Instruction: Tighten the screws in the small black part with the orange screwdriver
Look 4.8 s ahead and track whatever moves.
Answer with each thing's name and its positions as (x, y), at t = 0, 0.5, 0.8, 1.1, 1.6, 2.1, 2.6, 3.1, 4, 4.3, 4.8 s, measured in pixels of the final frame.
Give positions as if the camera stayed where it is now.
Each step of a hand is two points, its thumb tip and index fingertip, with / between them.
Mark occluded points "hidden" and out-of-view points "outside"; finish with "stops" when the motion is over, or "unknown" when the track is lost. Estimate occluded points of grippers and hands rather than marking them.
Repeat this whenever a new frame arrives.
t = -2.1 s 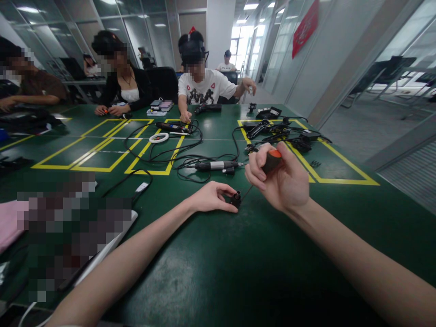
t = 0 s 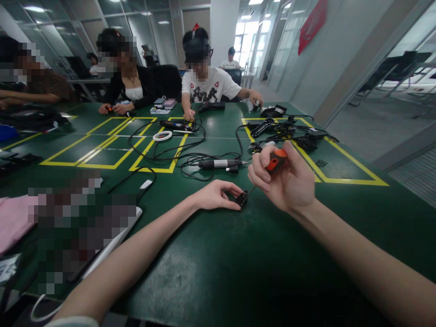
orange and black screwdriver: (274, 163) (272, 164) (270, 164) (272, 164) (271, 165) (258, 178) (269, 170) (266, 171) (256, 171) (260, 176) (262, 178)
left hand: (242, 211)/(246, 196) (243, 212)/(248, 198) (243, 212)/(247, 198) (243, 212)/(247, 199) (243, 212)/(247, 198) (243, 212)/(247, 198) (248, 216)/(244, 200) (246, 214)/(237, 203) stops
right hand: (288, 132)/(270, 167) (289, 132)/(268, 167) (286, 138)/(265, 161) (287, 132)/(267, 173) (292, 134)/(266, 176) (252, 167)/(257, 169) (260, 168)/(260, 172) (245, 174)/(256, 169) (257, 182)/(243, 170) (254, 168)/(247, 170) (261, 167)/(248, 170)

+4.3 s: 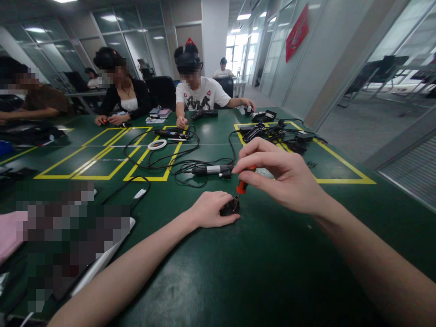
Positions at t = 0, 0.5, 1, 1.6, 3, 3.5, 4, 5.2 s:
orange and black screwdriver: (244, 182) (246, 184) (244, 186) (244, 182) (256, 172) (257, 170) (260, 172) (256, 172)
right hand: (238, 175)/(232, 176) (244, 174)/(233, 176) (240, 179)/(228, 183) (242, 174)/(240, 172) (260, 154)/(257, 170) (261, 152)/(256, 171) (262, 153)/(258, 173) (258, 156)/(255, 168)

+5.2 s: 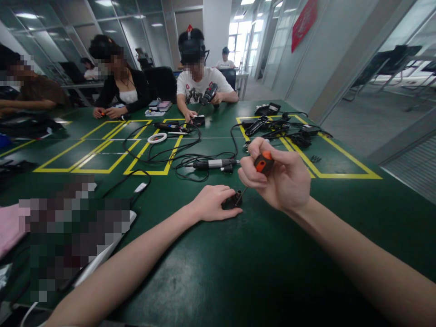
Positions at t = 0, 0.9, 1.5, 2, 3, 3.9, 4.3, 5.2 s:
orange and black screwdriver: (262, 165) (253, 167) (253, 165) (245, 176) (249, 171) (249, 171) (252, 175) (258, 179)
small black part: (232, 201) (238, 208) (241, 208) (241, 208) (246, 209) (249, 208) stops
left hand: (242, 212)/(228, 205) (245, 223)/(239, 213) (231, 180)/(235, 175) (252, 168)/(269, 158) (263, 173)/(261, 171) (259, 165)/(264, 171) (257, 173)/(270, 174) (262, 174)/(283, 180)
right hand: (264, 147)/(260, 160) (263, 139)/(247, 168) (265, 130)/(245, 174) (256, 148)/(237, 172) (239, 217)/(234, 206) (242, 213)/(239, 208) (244, 213)/(242, 205) (244, 211)/(242, 203)

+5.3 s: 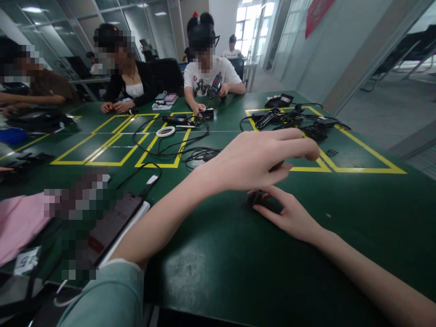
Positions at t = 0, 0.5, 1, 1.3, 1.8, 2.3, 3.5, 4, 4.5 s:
left hand: (281, 162)/(307, 170) (286, 168)/(307, 171) (283, 171)/(307, 175) (284, 168)/(310, 176) (288, 169)/(302, 174) (315, 175)/(292, 170) (293, 168)/(309, 174) (316, 176)/(302, 172) (300, 168)/(293, 169)
right hand: (255, 204)/(251, 193) (256, 205)/(252, 196) (257, 205)/(254, 199) (257, 205)/(252, 197) (257, 205)/(252, 199) (256, 206)/(250, 195) (263, 192)/(262, 199) (260, 193)/(258, 196) (260, 194)/(258, 198)

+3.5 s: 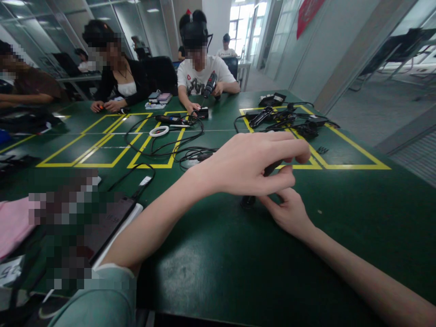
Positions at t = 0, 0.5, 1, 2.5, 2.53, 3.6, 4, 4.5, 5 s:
orange and black screwdriver: (271, 169) (274, 168) (272, 168) (231, 204) (232, 206) (233, 207) (231, 206) (231, 205) (217, 185)
small black part: (251, 200) (251, 197) (250, 199) (261, 197) (261, 198) (264, 200) (260, 195) (264, 187) (255, 197)
left hand: (285, 167)/(301, 172) (307, 174)/(294, 170) (292, 166)/(285, 168) (240, 206)/(240, 189) (241, 206)/(240, 189) (258, 207)/(246, 200) (253, 201)/(248, 195) (242, 203)/(237, 188) (225, 180)/(223, 176)
right hand: (257, 190)/(256, 197) (254, 192)/(252, 195) (255, 193)/(253, 196) (259, 191)/(258, 194) (259, 190)/(260, 196) (258, 189)/(261, 198) (257, 189)/(261, 192) (262, 187)/(262, 181) (248, 209)/(250, 198)

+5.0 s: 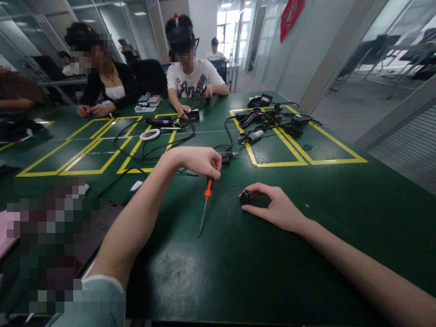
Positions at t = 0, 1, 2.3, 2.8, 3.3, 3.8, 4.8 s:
orange and black screwdriver: (209, 186) (225, 167) (240, 168) (250, 165) (250, 168) (247, 170) (246, 169)
small black part: (247, 196) (246, 209) stops
left hand: (217, 180)/(214, 177) (237, 160)/(228, 157) (261, 175)/(236, 170) (270, 163)/(264, 170) (260, 172)/(274, 177) (255, 172)/(277, 175) (248, 174)/(269, 175)
right hand: (241, 208)/(241, 197) (239, 220)/(240, 211) (238, 220)/(240, 209) (239, 219)/(240, 209) (243, 216)/(241, 211) (239, 219)/(229, 194) (241, 219)/(233, 207)

